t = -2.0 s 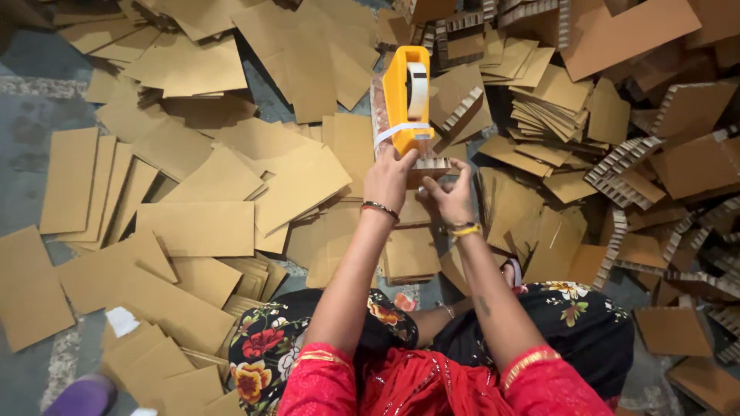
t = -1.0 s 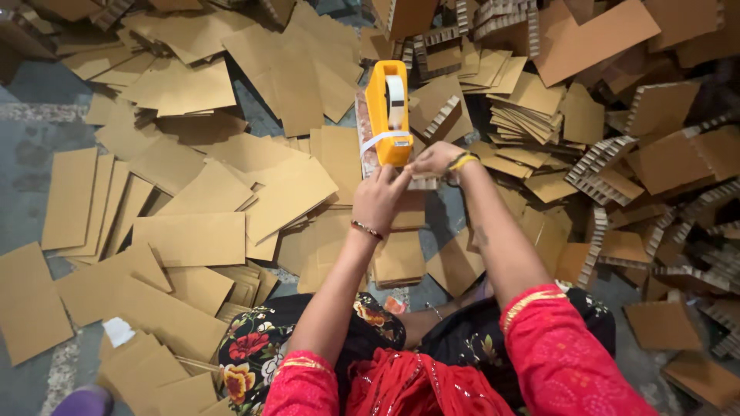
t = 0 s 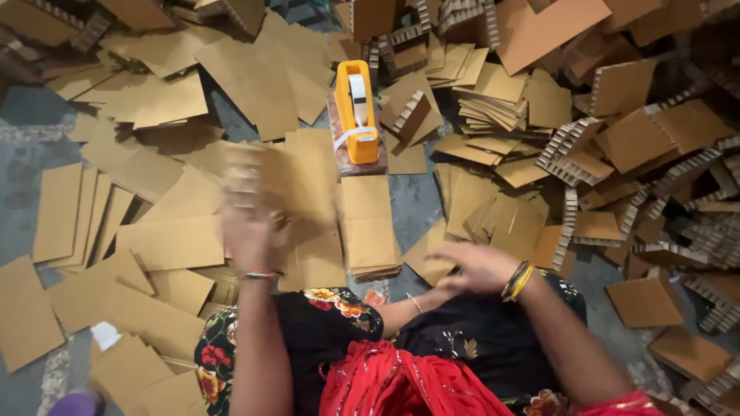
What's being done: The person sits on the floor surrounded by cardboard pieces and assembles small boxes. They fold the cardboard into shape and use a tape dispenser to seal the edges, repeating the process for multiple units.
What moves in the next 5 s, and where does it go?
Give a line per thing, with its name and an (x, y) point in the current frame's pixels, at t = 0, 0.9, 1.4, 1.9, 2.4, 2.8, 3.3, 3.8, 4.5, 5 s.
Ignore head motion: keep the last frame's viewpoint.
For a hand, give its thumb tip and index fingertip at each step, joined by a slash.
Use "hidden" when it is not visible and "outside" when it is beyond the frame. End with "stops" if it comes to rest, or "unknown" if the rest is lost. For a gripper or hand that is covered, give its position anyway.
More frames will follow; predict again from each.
honeycomb cardboard corner piece: (406, 117) (449, 132) (366, 240) (353, 255) (373, 236) (371, 232) (369, 232) (367, 232) (364, 228) (371, 232)
flat tan cardboard sheet: (369, 222) (359, 226) (356, 210) (349, 213) (353, 197) (362, 206) hidden hidden hidden hidden
folded tan cardboard sheet: hidden hidden hidden hidden hidden (451, 201) (453, 193) (454, 172) (404, 224) (373, 253)
left hand: (274, 198)/(246, 184) (352, 211)/(330, 178) (354, 226)/(342, 193) (357, 204)/(349, 200) (359, 233)/(361, 217) (353, 228)/(356, 213) (352, 226)/(356, 209) (351, 224)/(356, 209) (354, 226)/(349, 206) (365, 240)/(361, 217)
right hand: (443, 286)/(428, 258) (456, 150)/(477, 130) (374, 230)/(371, 213) (372, 244)/(354, 214) (374, 231)/(366, 199) (457, 227)/(445, 195) (455, 242)/(437, 231) (462, 175)/(465, 164) (402, 205)/(414, 174) (374, 229)/(380, 210)

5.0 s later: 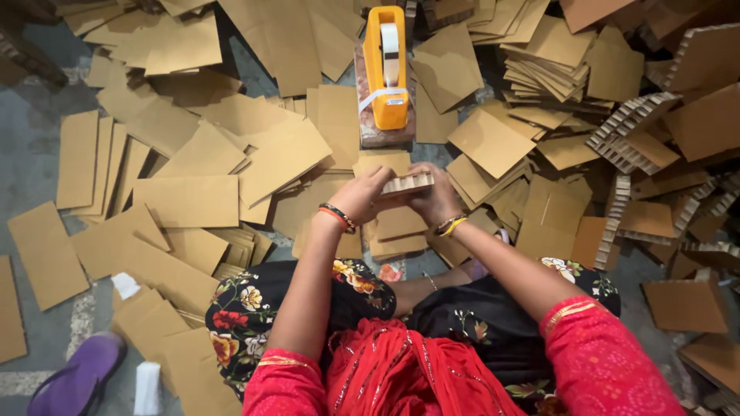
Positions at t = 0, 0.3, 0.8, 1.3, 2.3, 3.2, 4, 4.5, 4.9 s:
honeycomb cardboard corner piece: (402, 199) (399, 188) (402, 171) (406, 164) (413, 174) (387, 179) (396, 161) (406, 171) (405, 170)
folded tan cardboard sheet: (401, 220) (398, 210) (398, 194) (401, 188) (408, 191) (388, 206) (397, 186) (402, 194) (400, 194)
left hand: (394, 207)/(392, 182) (383, 185)/(385, 164) (380, 171)/(389, 148) (382, 160)/(391, 139) (393, 165)/(408, 152) (377, 173)/(360, 134) (390, 161)/(391, 138) (390, 160)/(398, 144) (388, 158)/(400, 143)
right hand: (404, 195)/(413, 175) (400, 187)/(411, 170) (401, 83)/(404, 88) (424, 164)/(425, 179) (421, 147)/(420, 147) (402, 173)/(398, 148) (418, 139)/(418, 150) (410, 170)/(426, 160) (406, 167)/(412, 135)

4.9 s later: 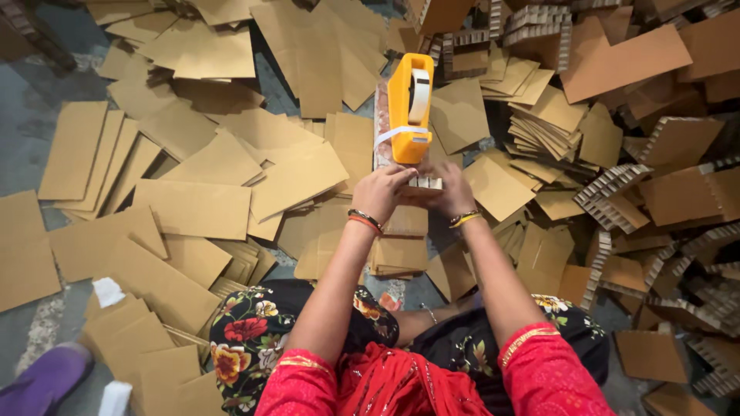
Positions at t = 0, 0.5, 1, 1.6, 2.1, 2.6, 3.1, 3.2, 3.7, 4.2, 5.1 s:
honeycomb cardboard corner piece: (414, 199) (417, 203) (408, 196) (412, 189) (413, 186) (417, 186) (414, 185) (414, 185) (426, 200) (473, 274) hidden
honeycomb cardboard corner piece: (615, 211) (615, 211) (615, 211) (615, 211) (615, 211) (615, 211) (615, 211) (615, 211) (615, 211) (615, 211) (631, 209)
honeycomb cardboard corner piece: (602, 188) (602, 188) (602, 188) (602, 188) (602, 188) (602, 188) (602, 188) (602, 188) (602, 188) (602, 188) (623, 179)
left hand: (400, 185)/(414, 173) (405, 198)/(424, 182) (401, 193)/(419, 164) (397, 190)/(398, 167) (401, 186)/(399, 164) (401, 187)/(401, 164) (398, 190)/(397, 167) (399, 189)/(400, 165) (419, 212)/(428, 201) (365, 180)/(356, 176) (385, 196)/(376, 188)
right hand: (414, 196)/(424, 167) (423, 177)/(420, 180) (412, 201)/(414, 178) (422, 109)/(422, 117) (428, 195)/(424, 195) (414, 188)/(429, 174) (420, 150)/(414, 152) (417, 146)/(414, 155) (435, 188)/(428, 180) (454, 242)/(453, 240) (633, 201)/(649, 206)

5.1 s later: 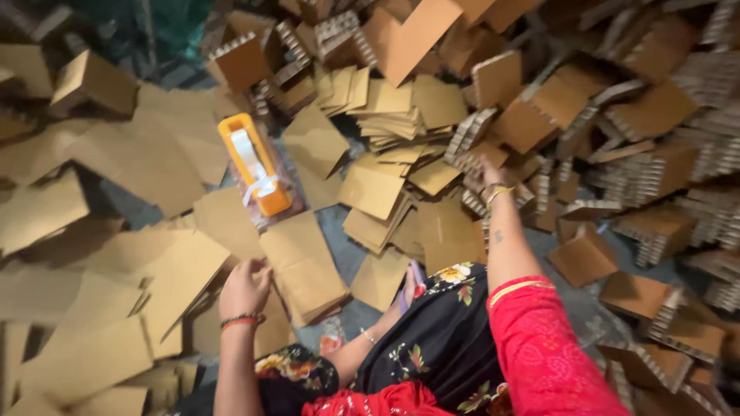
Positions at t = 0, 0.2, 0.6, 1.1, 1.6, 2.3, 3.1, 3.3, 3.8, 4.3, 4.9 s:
honeycomb cardboard corner piece: (483, 159) (461, 124) (297, 280) (286, 306) (287, 294) (287, 283) (282, 288) (285, 284) (284, 283) (267, 259) (267, 259)
honeycomb cardboard corner piece: (465, 139) (432, 115) (279, 183) stops
honeycomb cardboard corner piece: (480, 125) (443, 94) (436, 123) stops
flat tan cardboard sheet: (303, 263) (303, 263) (274, 264) (289, 255) (264, 261) hidden hidden hidden hidden hidden hidden
folded tan cardboard sheet: hidden hidden hidden (311, 229) (311, 229) (313, 280) (293, 309) (295, 304) (294, 303) (277, 282) (274, 282)
left hand: (271, 272)/(261, 269) (268, 280)/(261, 279) (268, 276)/(248, 260) (273, 269)/(255, 255) (288, 288)/(275, 272) (269, 279)/(266, 263) (285, 286)/(279, 260) (280, 286)/(276, 259) (292, 275)/(273, 257) (255, 258)/(249, 238) (254, 249)/(259, 233)
right hand: (484, 151)/(499, 147) (472, 130)/(477, 123) (316, 250)/(313, 232) (300, 288)/(286, 273) (296, 269)/(291, 247) (309, 262)/(290, 223) (282, 282)/(265, 261) (290, 275)/(269, 250) (293, 274)/(270, 251) (263, 249)/(258, 232) (277, 230)/(284, 242)

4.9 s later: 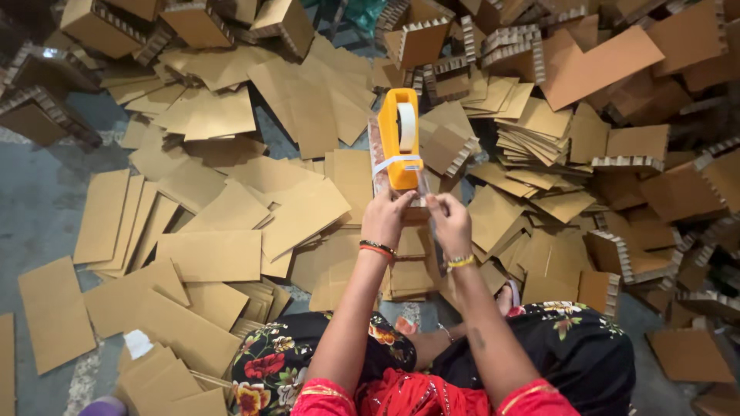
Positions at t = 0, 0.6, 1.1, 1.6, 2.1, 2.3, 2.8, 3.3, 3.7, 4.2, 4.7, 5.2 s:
honeycomb cardboard corner piece: (413, 220) (415, 219) (415, 225) (426, 210) (406, 228) (406, 226) (412, 224) (421, 223) (419, 223) (434, 231) (410, 222) (422, 215)
left hand: (403, 206)/(415, 194) (400, 211)/(411, 196) (405, 218)/(412, 202) (394, 219)/(390, 217) (398, 235)/(396, 197) (392, 226)/(395, 205) (399, 222)/(409, 203) (411, 225)/(414, 203) (402, 219)/(413, 204) (408, 230)/(413, 211) (411, 237)/(365, 183) (408, 226)/(410, 200)
right hand: (430, 197)/(429, 210) (420, 224)/(442, 210) (415, 198)/(413, 197) (453, 197)/(443, 187) (429, 224)/(418, 200) (422, 197)/(418, 188) (429, 185)/(427, 192) (417, 225)/(438, 208) (413, 189)/(417, 189) (456, 199)/(448, 200) (428, 218)/(430, 197) (413, 146)/(418, 157)

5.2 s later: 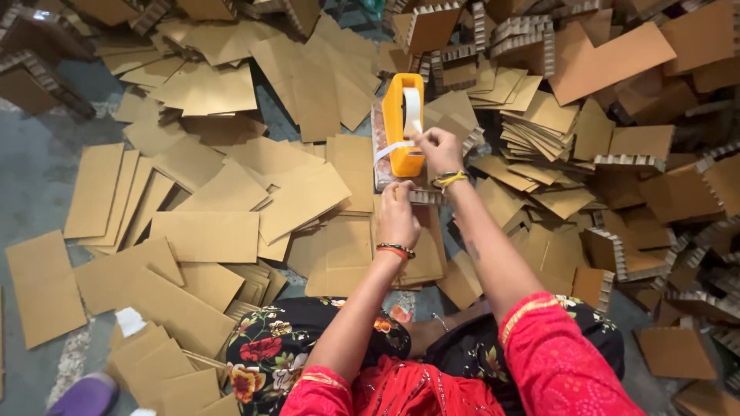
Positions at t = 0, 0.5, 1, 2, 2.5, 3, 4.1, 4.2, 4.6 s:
left hand: (406, 213)/(410, 187) (402, 206)/(399, 178) (401, 206)/(403, 179) (375, 227)/(370, 230) (398, 131)/(394, 119) (399, 137)/(395, 133) (405, 151)/(386, 95) (405, 149)/(388, 94) (400, 149)/(405, 94)
right hand: (417, 133)/(421, 144) (426, 212)/(427, 222) (425, 182)/(426, 172) (450, 114)/(441, 94) (422, 113)/(418, 97) (418, 138)/(418, 123) (399, 122)/(405, 76) (396, 123)/(407, 77) (419, 138)/(417, 101)

